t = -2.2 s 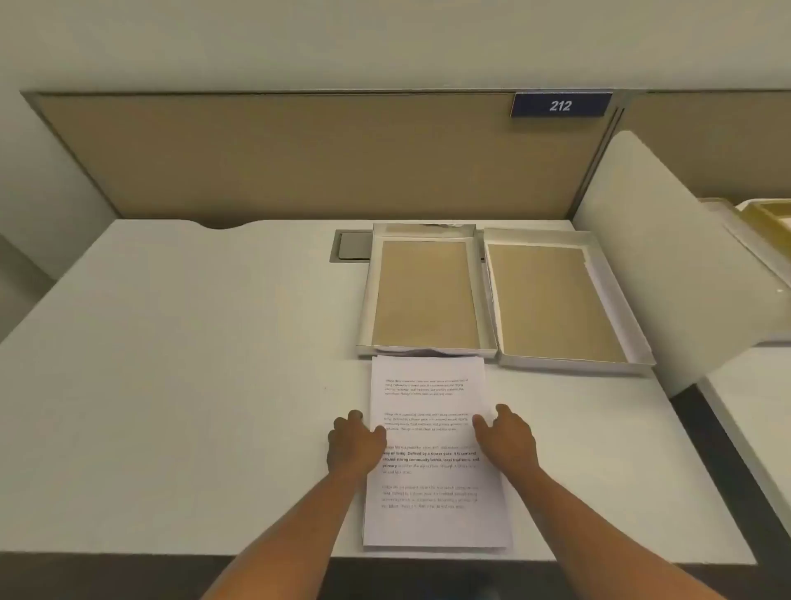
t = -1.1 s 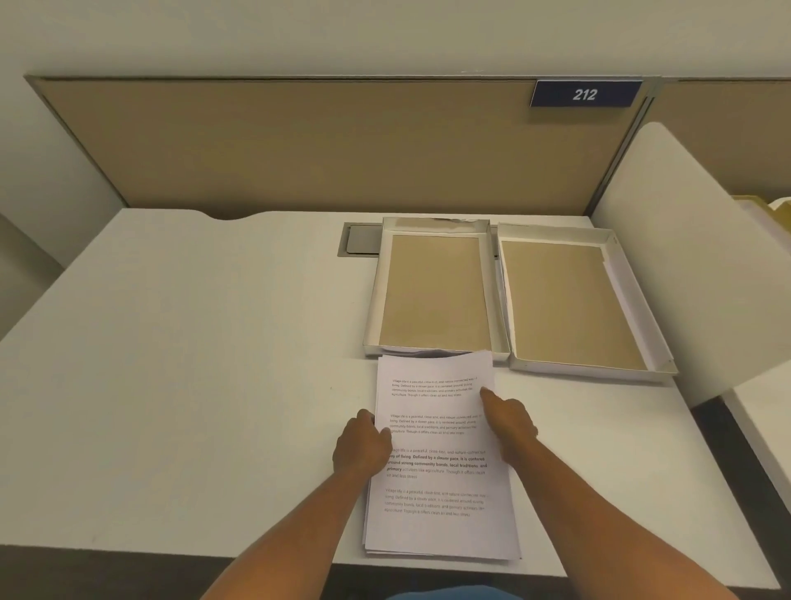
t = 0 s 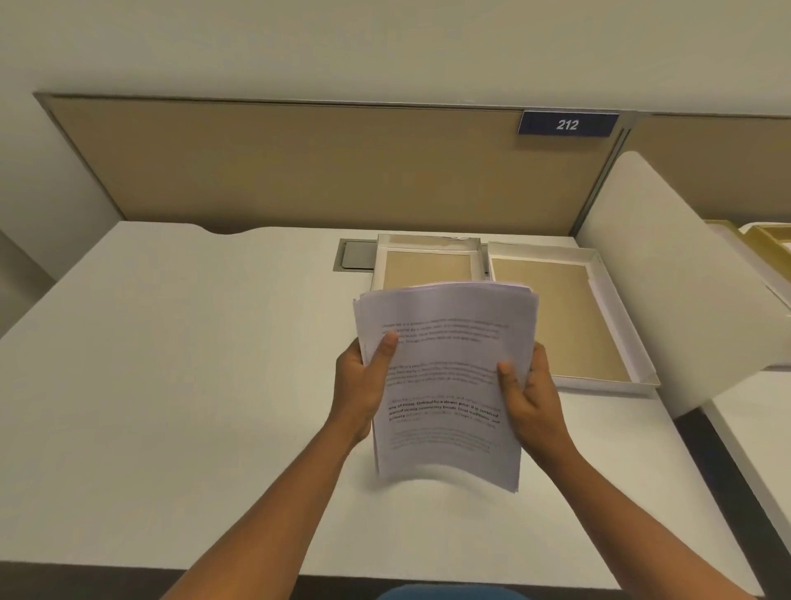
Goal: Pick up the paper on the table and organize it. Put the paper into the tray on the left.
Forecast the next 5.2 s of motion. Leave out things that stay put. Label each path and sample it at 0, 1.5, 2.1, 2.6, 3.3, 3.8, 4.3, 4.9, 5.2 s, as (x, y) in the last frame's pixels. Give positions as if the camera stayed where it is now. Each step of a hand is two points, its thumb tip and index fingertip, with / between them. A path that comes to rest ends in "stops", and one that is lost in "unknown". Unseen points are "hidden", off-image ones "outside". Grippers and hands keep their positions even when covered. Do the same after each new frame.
stack of printed white paper: (446, 384) (449, 382) (435, 310) (431, 287) (429, 301) stops
left hand: (394, 333)/(400, 337) (426, 413)/(419, 405) (410, 335)/(405, 330) (411, 302)/(402, 305) (411, 312)/(395, 305) (411, 300)/(384, 297) (407, 358)/(386, 305) (416, 302)/(385, 274) (405, 263)/(390, 244)
right hand: (499, 361)/(502, 347) (492, 414)/(491, 392) (471, 327)/(472, 325) (464, 295)/(467, 299) (458, 310)/(473, 315) (459, 303)/(473, 311) (460, 357)/(469, 305) (452, 304)/(476, 284) (461, 265)/(473, 257)

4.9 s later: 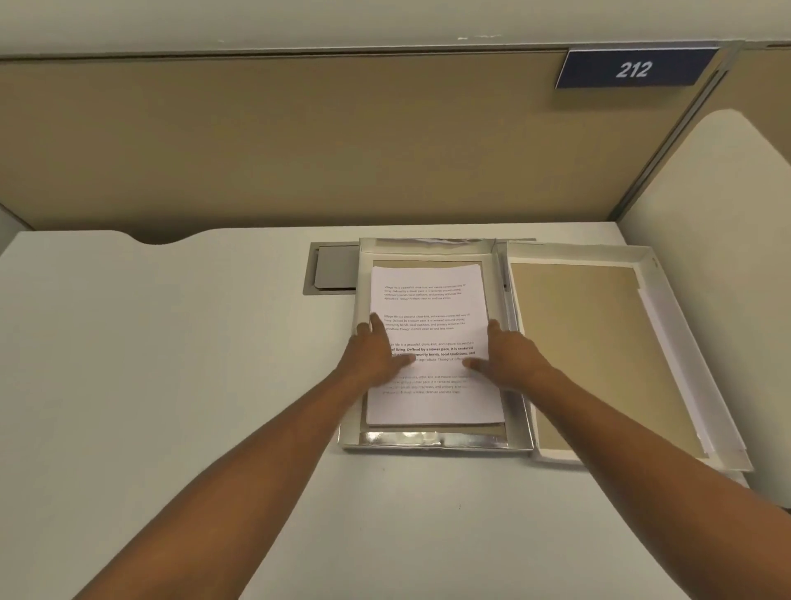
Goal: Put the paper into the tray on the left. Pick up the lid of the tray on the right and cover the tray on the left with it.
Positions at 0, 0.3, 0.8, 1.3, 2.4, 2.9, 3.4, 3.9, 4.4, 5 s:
white box lid with floral patches: (606, 349) (606, 349) (606, 349) (606, 349) (594, 279) (475, 279) (433, 307) (431, 323) (433, 313) (432, 322)
left hand: (413, 352)/(370, 308) (397, 288)/(375, 258) (382, 284)/(375, 273) (394, 275)/(378, 249) (442, 318)/(437, 313) (374, 317)/(394, 336) (351, 331)/(346, 362) (356, 360)/(351, 389) (357, 354)/(356, 376) (358, 374)/(353, 386)
right hand: (464, 354)/(494, 318) (473, 289)/(488, 272) (467, 278)/(476, 270) (511, 294)/(522, 290) (689, 236)/(669, 258) (596, 273)/(571, 289) (505, 326)/(522, 322) (509, 340)/(518, 336) (515, 323)/(518, 336) (521, 348)/(517, 369)

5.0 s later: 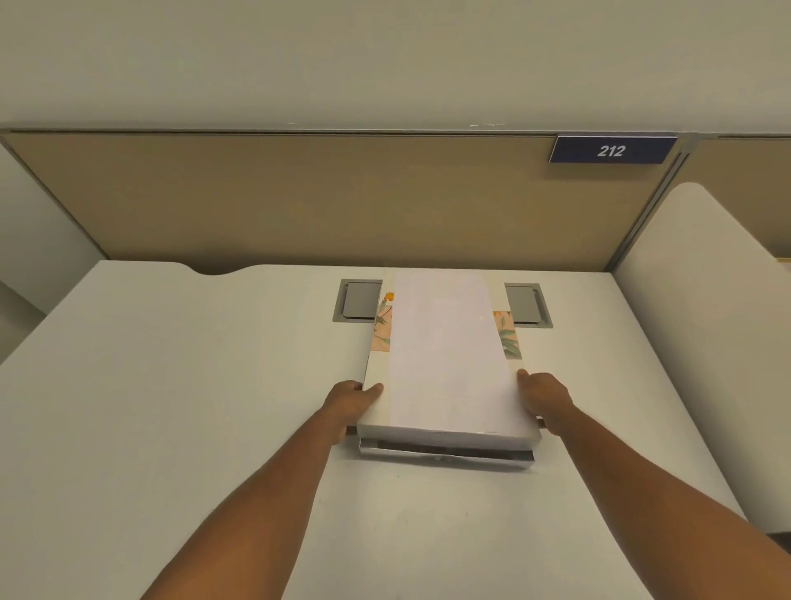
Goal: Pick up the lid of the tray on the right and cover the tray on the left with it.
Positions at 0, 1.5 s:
white box lid with floral patches: (445, 348) (443, 373)
left hand: (380, 384)/(375, 397) (373, 456)/(360, 447)
right hand: (523, 370)/(520, 391) (521, 460)/(529, 452)

